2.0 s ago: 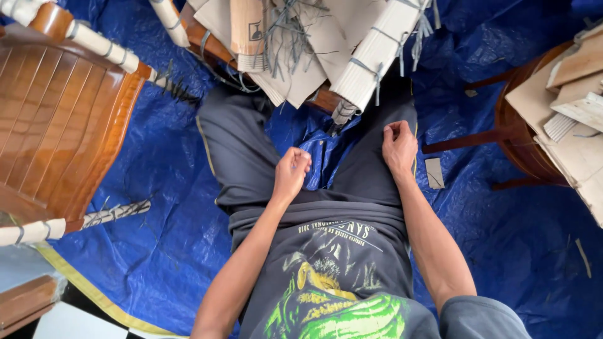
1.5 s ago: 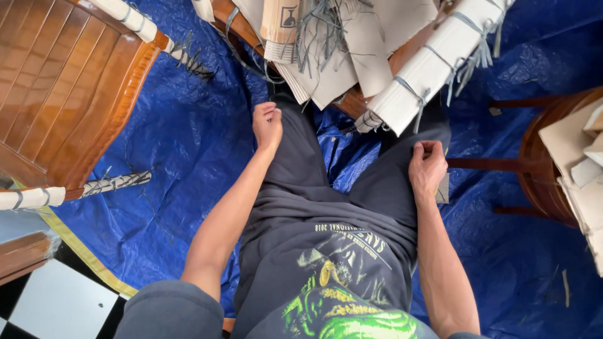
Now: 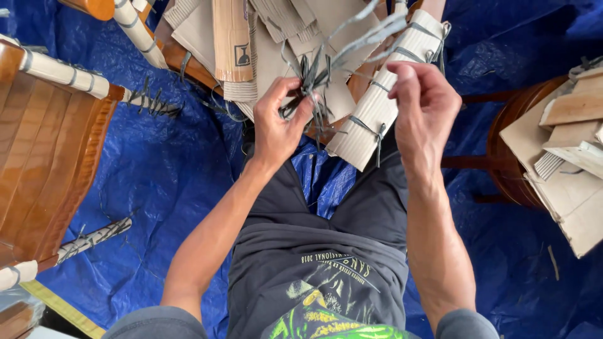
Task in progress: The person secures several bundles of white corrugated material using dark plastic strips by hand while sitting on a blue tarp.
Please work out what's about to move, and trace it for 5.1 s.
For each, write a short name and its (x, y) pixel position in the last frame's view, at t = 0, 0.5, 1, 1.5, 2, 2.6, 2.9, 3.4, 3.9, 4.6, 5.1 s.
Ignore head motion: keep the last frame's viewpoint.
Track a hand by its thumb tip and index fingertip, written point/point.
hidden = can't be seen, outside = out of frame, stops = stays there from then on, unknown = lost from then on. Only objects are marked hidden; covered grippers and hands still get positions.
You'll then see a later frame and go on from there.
bunch of dark plastic strips: (310, 80) (318, 111) (320, 123) (294, 108) (257, 34) (250, 27) stops
single dark plastic strip: hidden hidden (389, 111) (436, 96) (516, 184) (374, 141) (375, 143) (386, 140) (366, 152) (388, 148) (386, 102)
left hand: (316, 95)/(305, 85) (330, 133)/(318, 123) (330, 145)/(320, 136) (309, 131)/(303, 120) (313, 73)/(304, 47) (386, 154)/(362, 106) (393, 157)/(360, 105) (383, 151)/(362, 103) (360, 127)/(355, 109) (391, 67)/(394, 71) (364, 75)/(360, 82)
right hand: (405, 67)/(391, 67) (414, 93)/(398, 97) (397, 103)/(383, 102) (504, 85)/(485, 91) (548, 183)/(528, 179) (375, 149)/(369, 151) (376, 148)/(370, 149) (389, 145)/(382, 146) (366, 152)/(361, 155) (392, 151)/(385, 155) (395, 94)/(392, 94)

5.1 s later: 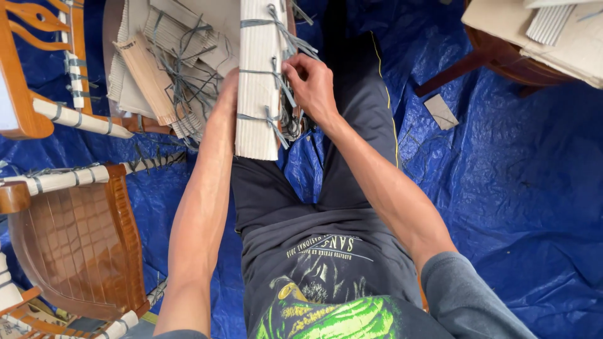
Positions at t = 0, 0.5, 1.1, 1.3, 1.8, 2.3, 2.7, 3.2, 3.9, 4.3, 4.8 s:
single dark plastic strip: (286, 75) (289, 63) (261, 40) (254, 37) (263, 24) (260, 25) (257, 32) (267, 20) (279, 15) (272, 20) (273, 34)
left hand: (259, 61)/(268, 67) (218, 19)/(229, 17) (226, 27)/(230, 22) (221, 10)/(223, 7) (255, 23)/(253, 13) (238, 11)/(234, 3) (237, 14)/(232, 8) (263, 17)/(259, 5) (274, 18)/(272, 7) (266, 25)/(250, 29) (260, 29)/(266, 18)
right hand: (287, 63)/(289, 64) (300, 67)/(298, 65) (298, 45)/(292, 35) (279, 51)/(273, 41) (276, 21)/(274, 21) (276, 45)/(271, 40) (271, 56)/(264, 50) (267, 19)/(275, 20) (271, 19)/(273, 35) (274, 19)/(273, 29) (276, 41)/(278, 36)

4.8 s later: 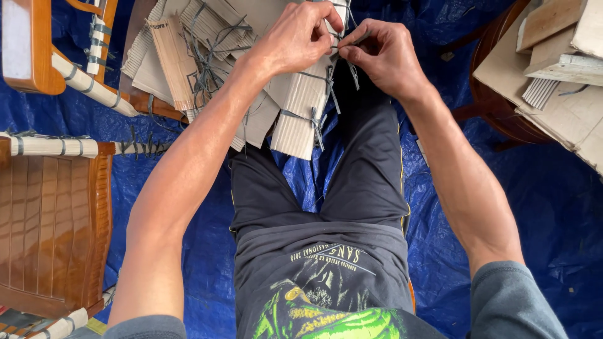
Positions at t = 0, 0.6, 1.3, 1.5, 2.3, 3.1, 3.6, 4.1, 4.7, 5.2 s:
single dark plastic strip: (336, 45) (339, 42) (339, 56) (331, 55) (336, 47) (335, 58) (338, 55) (342, 52) (338, 60) (328, 62)
left hand: (325, 38)/(333, 28) (327, 35)/(319, 29) (324, 30)/(316, 35) (322, 36)/(313, 40) (338, 58)/(337, 31) (333, 56)/(333, 35) (337, 51)/(327, 27) (341, 48)/(339, 46) (332, 43)/(326, 43) (248, 128)/(249, 129)
right hand: (338, 52)/(341, 48) (343, 50)/(352, 48) (355, 63)/(354, 68) (352, 53)/(354, 58) (337, 47)/(340, 50) (341, 54)/(341, 53) (342, 58)/(346, 49) (346, 53)/(353, 52) (342, 69)/(351, 70) (341, 140)/(343, 138)

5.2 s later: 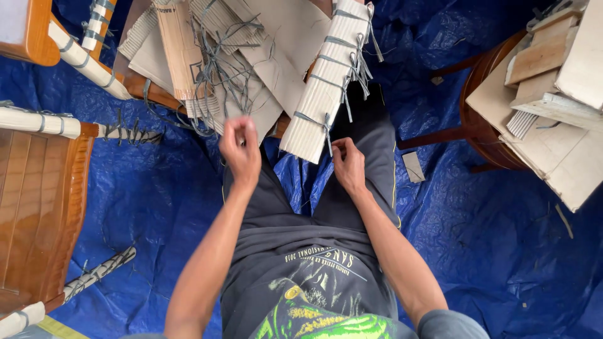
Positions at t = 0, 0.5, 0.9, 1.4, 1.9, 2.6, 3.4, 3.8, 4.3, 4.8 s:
white corrugated cardboard piece: (201, 107) (201, 107) (201, 107) (201, 107) (201, 107) (201, 107) (194, 82) (195, 74) (170, 63) (201, 65)
curled cardboard piece with brown printed side: (183, 50) (183, 50) (183, 50) (183, 50) (183, 50) (169, 68) (210, 54) stops
left hand: (250, 122)/(250, 124) (297, 175)/(298, 174) (297, 174)/(299, 171) (294, 170)/(296, 168) (191, 128)/(174, 125) (166, 86)/(160, 86) (200, 97)/(183, 92) (205, 91)/(197, 92) (184, 74)/(175, 79) (221, 90)/(194, 82)
right hand: (336, 146)/(337, 145) (336, 159)/(339, 156) (334, 162)/(340, 156) (332, 163)/(339, 161) (325, 162)/(329, 154) (328, 161)/(330, 157) (342, 166)/(337, 151) stops

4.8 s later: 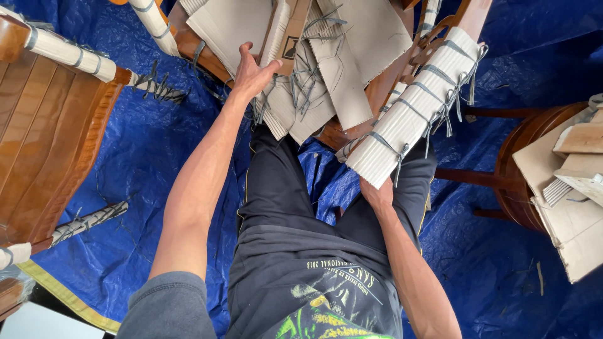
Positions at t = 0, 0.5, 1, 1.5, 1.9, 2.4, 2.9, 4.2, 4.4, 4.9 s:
white corrugated cardboard piece: (275, 33) (265, 21) (274, 28) (337, 69) (396, 120) (470, 155) (509, 32) (483, 7) (477, 10) (478, 21)
curled cardboard piece with brown printed side: (293, 36) (293, 36) (293, 36) (293, 36) (293, 36) (293, 36) (293, 36) (293, 36) (293, 36) (302, 11)
left hand: (278, 64)/(248, 43) (251, 34)/(250, 21) (264, 20)/(266, 7) (328, 81)/(335, 68) (372, 109)/(391, 127) (450, 157)/(442, 160) (369, 201)/(372, 190) (322, 150)/(321, 147) (316, 108)/(314, 98) (294, 48)/(290, 37)
right hand: (365, 174)/(366, 161) (365, 173)/(366, 160) (362, 166)/(368, 167) (366, 167)/(372, 166) (419, 163)/(417, 162) (472, 140)/(461, 132) outside outside outside outside

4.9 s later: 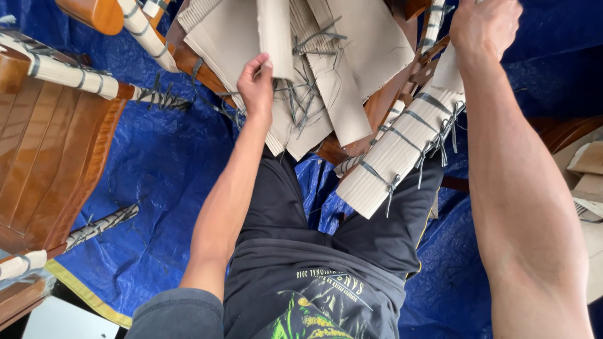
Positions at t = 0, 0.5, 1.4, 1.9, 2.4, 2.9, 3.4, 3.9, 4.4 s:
bunch of dark plastic strips: (300, 75) (300, 75) (285, 61) (324, 42) (393, 100) (431, 150) (416, 160) (394, 155) (402, 202)
white corrugated cardboard piece: (462, 42) (460, 46) (456, 49) (461, 45) (451, 47) (478, 70) stops
curled cardboard piece with brown printed side: (275, 36) (250, 36) (242, 34) stops
left hand: (273, 69)/(269, 57) (241, 59)/(239, 50) (286, 71)/(278, 64) (322, 47)/(312, 38) (380, 88)/(373, 76) (403, 123)/(402, 109) (390, 124)/(390, 111) (376, 117)/(372, 102) (372, 136)/(375, 118)
right hand: outside/(495, 3) (478, 0)/(490, 13) outside/(490, 11) outside/(480, 9) outside/(502, 0) (506, 39)/(478, 47) (491, 60)/(454, 70) (530, 120)/(515, 116) (460, 147)/(439, 124)

